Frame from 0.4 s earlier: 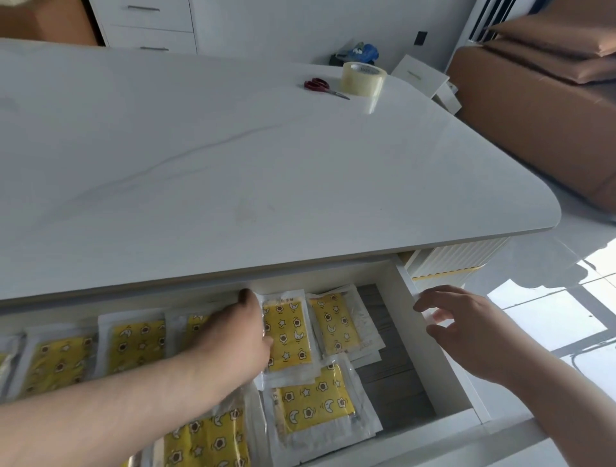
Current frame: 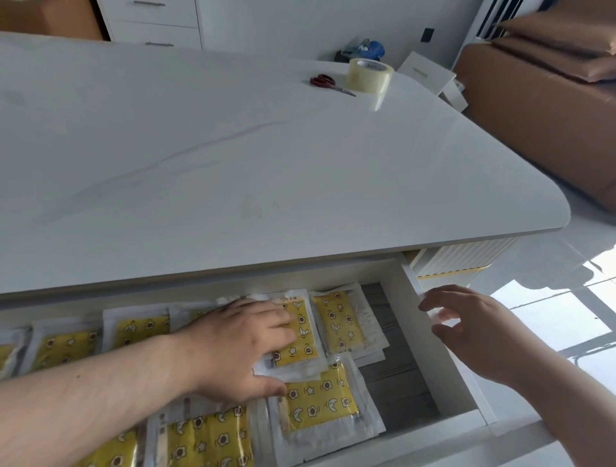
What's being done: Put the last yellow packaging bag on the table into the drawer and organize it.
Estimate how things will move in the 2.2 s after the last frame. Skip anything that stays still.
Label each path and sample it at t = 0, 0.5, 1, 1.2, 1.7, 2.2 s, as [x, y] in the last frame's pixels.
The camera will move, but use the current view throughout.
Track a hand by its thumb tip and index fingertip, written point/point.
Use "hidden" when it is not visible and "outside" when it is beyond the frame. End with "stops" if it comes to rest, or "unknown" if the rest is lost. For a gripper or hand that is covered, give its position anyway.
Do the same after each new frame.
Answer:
left hand: [296, 380]/[310, 319] [300, 364]/[311, 305] [295, 364]/[310, 324] [288, 355]/[313, 324] [285, 349]/[314, 323] [286, 345]/[311, 321]

